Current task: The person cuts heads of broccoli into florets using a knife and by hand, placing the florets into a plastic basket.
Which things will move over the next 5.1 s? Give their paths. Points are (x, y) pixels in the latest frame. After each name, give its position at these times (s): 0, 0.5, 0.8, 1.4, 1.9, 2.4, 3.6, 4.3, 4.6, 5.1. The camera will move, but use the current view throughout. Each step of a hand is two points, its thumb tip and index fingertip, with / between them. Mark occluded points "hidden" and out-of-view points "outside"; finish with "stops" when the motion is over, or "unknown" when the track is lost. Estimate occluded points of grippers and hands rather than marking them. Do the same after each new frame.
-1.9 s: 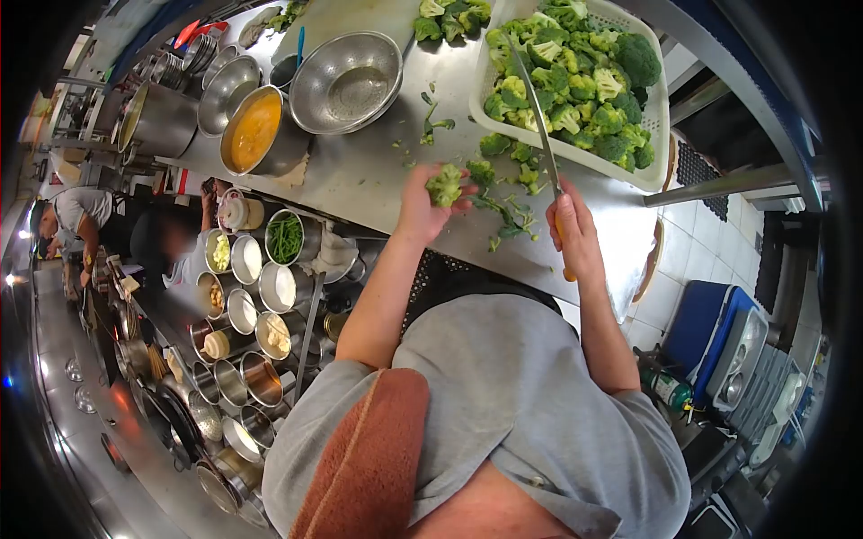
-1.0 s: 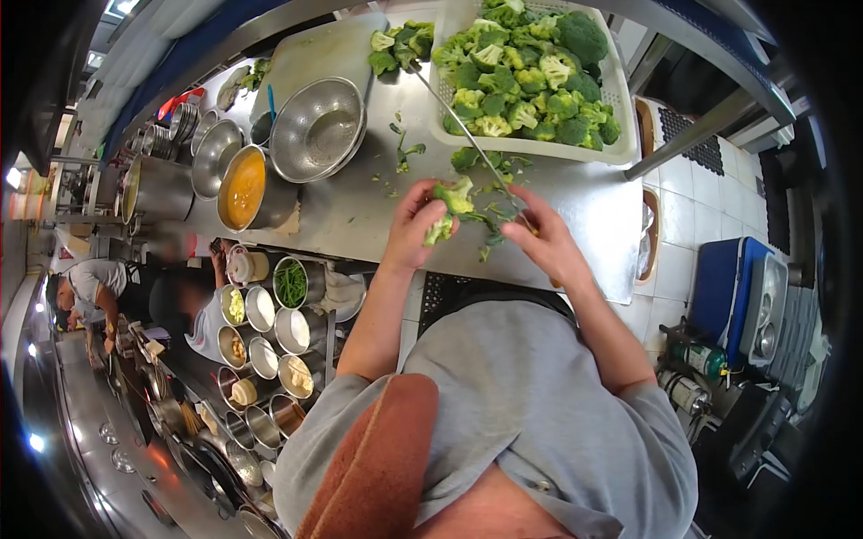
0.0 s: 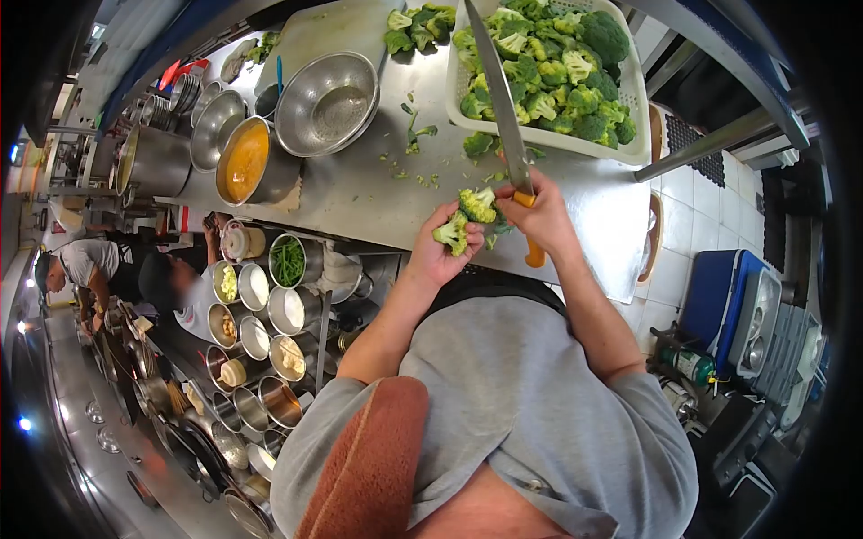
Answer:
chef's knife with orange handle: (510, 132) (514, 179) (503, 194) (543, 168) (545, 140) (539, 132) (538, 139) (548, 136) (555, 129) (495, 143)
broccoli floret with pale cut face: (477, 205) (495, 220) (591, 65) hidden hidden hidden hidden hidden hidden hidden
broccoli floret with stalk: (477, 144) (477, 144) (477, 144) (477, 144) (460, 163) (482, 177) (504, 199) (509, 173) (507, 202) (507, 213)
left hand: (452, 200)/(467, 202) (471, 206)/(487, 198) (596, 71)/(593, 54) (447, 195)/(440, 190) (445, 160)/(458, 146) (484, 179)/(482, 156) (514, 208)/(506, 190) (513, 179)/(511, 162) (513, 210)/(522, 200) (512, 219)/(521, 208)
right hand: (498, 201)/(498, 167) (522, 208)/(518, 174) (520, 217)/(514, 187) (547, 201)/(549, 162) (551, 196)/(558, 166) (530, 200)/(542, 164) (545, 186)/(552, 140) (558, 197)/(566, 151) (550, 187)/(565, 141) (532, 199)/(544, 140)

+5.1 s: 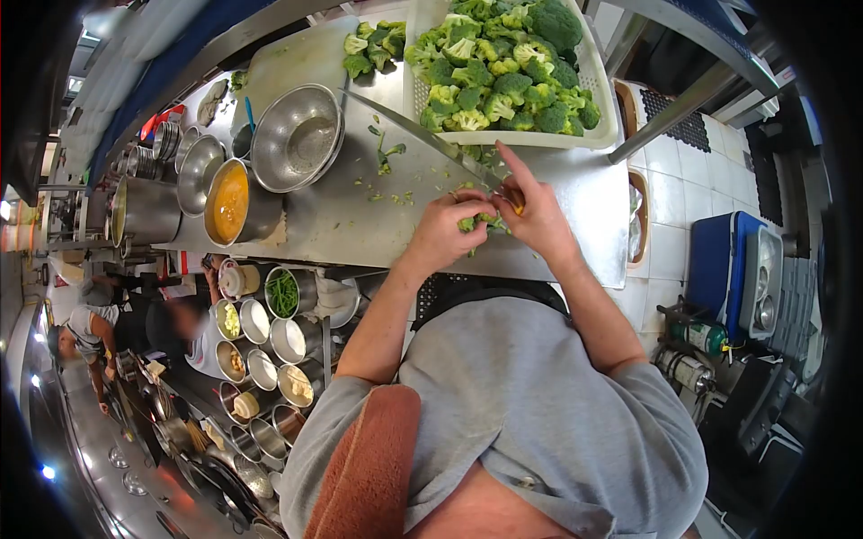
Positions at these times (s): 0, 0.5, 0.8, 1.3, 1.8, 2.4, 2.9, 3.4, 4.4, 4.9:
chef's knife with orange handle: (453, 154) (512, 129) (453, 155) (502, 139) (505, 139) (515, 208) (506, 200) (510, 205) (492, 206) (516, 219)
broccoli floret with stalk: (476, 220) (464, 211) (467, 203) (462, 207) hidden hidden hidden hidden hidden hidden
left hand: (482, 225)/(490, 213) (464, 212)/(461, 193) (471, 208)/(466, 193) (459, 206)/(464, 185) (485, 154)/(465, 141) (484, 42)/(460, 17) (439, 29)/(424, 11) (437, 36)/(425, 20) outside (356, 170)/(370, 149)
right hand: (500, 202)/(501, 142) (512, 191)/(522, 150) (504, 212)/(501, 178) (521, 186)/(512, 167) (534, 189)/(525, 169) (550, 238)/(544, 218) (540, 231)/(548, 211) (544, 234)/(548, 217) (520, 227)/(524, 208) (535, 232)/(538, 213)

